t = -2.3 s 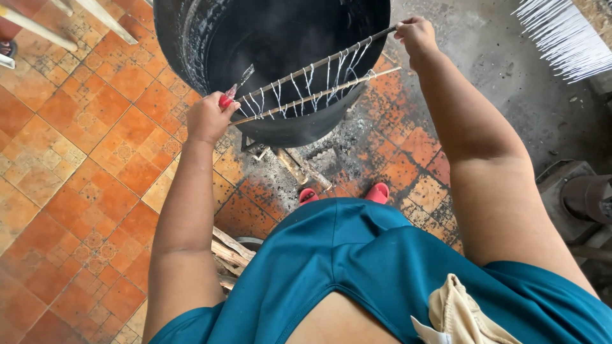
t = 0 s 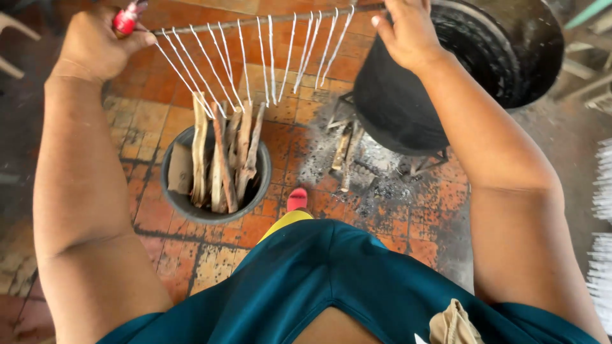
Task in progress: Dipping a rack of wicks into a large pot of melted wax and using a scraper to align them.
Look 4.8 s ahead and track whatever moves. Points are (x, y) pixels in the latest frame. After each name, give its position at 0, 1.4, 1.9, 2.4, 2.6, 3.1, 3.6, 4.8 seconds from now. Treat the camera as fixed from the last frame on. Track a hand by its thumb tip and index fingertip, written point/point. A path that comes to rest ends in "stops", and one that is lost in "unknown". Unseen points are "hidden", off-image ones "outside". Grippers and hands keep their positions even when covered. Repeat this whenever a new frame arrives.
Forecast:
red-handled metal scraper: (129, 15) (106, 106) (83, 114) (85, 108) (93, 106) (71, 91) (53, 93) (58, 90)
wooden rod with hanging white wicks: (263, 24) outside outside outside outside outside outside (0, 80)
left hand: (154, 38)/(143, 32) (120, 123)/(122, 123) (101, 130)/(104, 122) (95, 121)/(85, 100) (102, 124)/(94, 100) (83, 113)/(74, 91) (78, 115)/(72, 121) (74, 122)/(73, 106)
right hand: (375, 16)/outside (122, 112)/(110, 100) (114, 116)/(103, 103) (110, 114)/(96, 88) (116, 111)/(98, 73) (117, 113)/(102, 72) (124, 112)/(108, 76) (131, 108)/(115, 74)

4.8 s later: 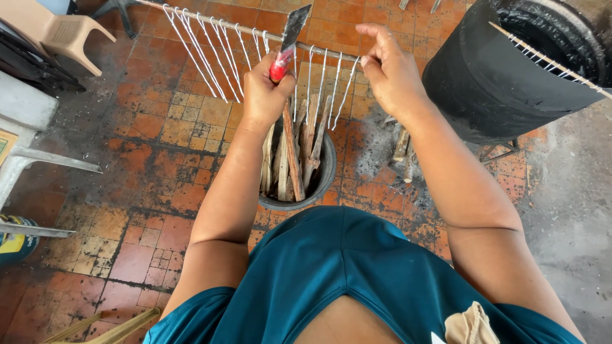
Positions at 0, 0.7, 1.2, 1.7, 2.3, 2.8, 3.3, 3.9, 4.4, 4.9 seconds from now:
red-handled metal scraper: (287, 48) (265, 33) (261, 31) (261, 33) (260, 35) (288, 41) (297, 59) (291, 146) (259, 51) (281, 47)
wooden rod with hanging white wicks: (256, 34) (276, 36) (277, 39) (285, 37) (299, 28) (307, 27) (311, 19) (316, 12) (317, 25) (324, 36)
left hand: (289, 78)/(294, 63) (272, 66)/(278, 34) (278, 62)/(285, 37) (276, 63)/(282, 33) (277, 63)/(275, 43) (295, 65)/(286, 71) (293, 84)/(289, 78) (286, 153)/(284, 156) (256, 80)/(250, 63) (277, 76)/(273, 57)
right hand: (365, 59)/(360, 27) (377, 62)/(372, 31) (374, 64)/(370, 32) (379, 66)/(375, 35) (390, 59)/(388, 29) (395, 58)/(394, 27) (396, 51)/(398, 19) (410, 25)/outside (414, 51)/(413, 24) (420, 63)/(419, 36)

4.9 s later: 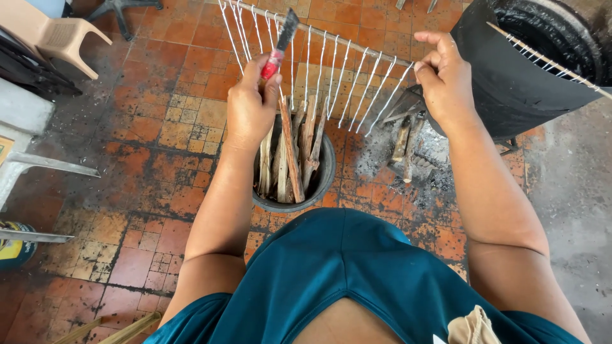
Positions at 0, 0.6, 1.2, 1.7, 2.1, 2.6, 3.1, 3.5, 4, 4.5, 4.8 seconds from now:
red-handled metal scraper: (280, 48) (254, 45) (267, 62) (259, 134) (252, 32) (285, 37) (264, 31) (255, 29) (243, 20) (231, 6) (251, 19)
wooden rod with hanging white wicks: (323, 36) (321, 36) (325, 30) (341, 18) (344, 30) (335, 33) (334, 34) (334, 36) (336, 33) (335, 29) (345, 26)
left hand: (276, 77)/(272, 58) (252, 71)/(246, 59) (265, 83)/(261, 76) (259, 130)/(259, 140) (252, 61)/(246, 44) (280, 66)/(276, 48) (262, 59)/(256, 45) (255, 57)/(247, 41) (243, 46)/(237, 32) (231, 36)/(225, 22) (250, 49)/(245, 36)
right hand: (420, 63)/(418, 36) (419, 63)/(419, 36) (426, 60)/(426, 31) (444, 54)/(443, 25) (445, 65)/(442, 38) (447, 71)/(446, 44) (446, 73)/(446, 45) (447, 75)/(447, 47) (448, 74)/(449, 46) (460, 73)/(461, 44) (470, 75)/(472, 46)

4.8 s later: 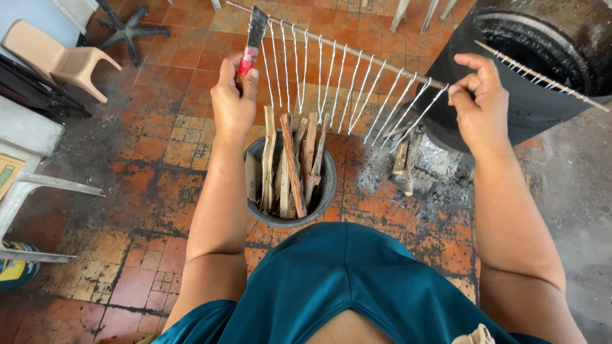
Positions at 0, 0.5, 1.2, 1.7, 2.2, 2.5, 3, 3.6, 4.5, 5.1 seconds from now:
red-handled metal scraper: (252, 44) (323, 89) (350, 119) (342, 141) (296, 53) (290, 8) (458, 67) outside outside outside
wooden rod with hanging white wicks: (339, 48) (374, 42) (392, 41) (380, 61) (414, 54) (443, 79) (553, 190) outside outside outside
left hand: (252, 70)/(247, 59) (316, 109)/(315, 94) (340, 137)/(342, 122) (334, 154)/(334, 145) (300, 77)/(292, 53) (316, 27)/(309, 25) (462, 102)/(462, 93) outside outside outside
right hand: (458, 88)/(457, 62) (483, 85)/(486, 53) (493, 81)/(496, 49) (492, 78)/(487, 92) (518, 105)/(526, 72) (558, 156)/(573, 130) outside outside outside outside

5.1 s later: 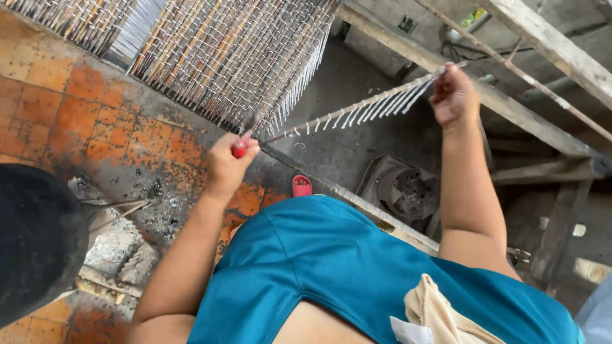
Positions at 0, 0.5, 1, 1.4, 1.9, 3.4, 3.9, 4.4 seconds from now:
red-handled metal scraper: (242, 144) (249, 154) (245, 150) (246, 149) (212, 178) outside outside outside
wooden rod with hanging white wicks: (352, 109) (312, 83) (301, 74) (300, 79) hidden hidden hidden hidden
left hand: (256, 147)/(249, 150) (259, 154)/(256, 152) (254, 148)/(250, 149) (256, 148)/(252, 150) (222, 182)/(214, 185) outside outside outside
right hand: (450, 66)/(449, 66) (357, 23)/(360, 20) (341, 17)/(342, 15) (342, 17)/(344, 14) (369, 25)/(373, 22) unknown

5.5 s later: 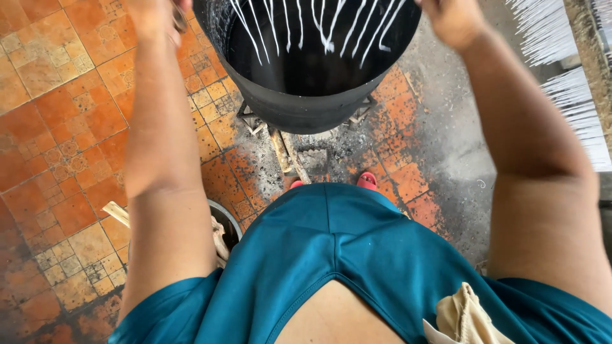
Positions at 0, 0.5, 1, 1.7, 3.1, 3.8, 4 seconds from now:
red-handled metal scraper: hidden hidden (346, 170) (392, 327) (249, 303) outside (221, 322)
wooden rod with hanging white wicks: (311, 14) (339, 38) (379, 73) (360, 179) (194, 253) (184, 251) (190, 254)

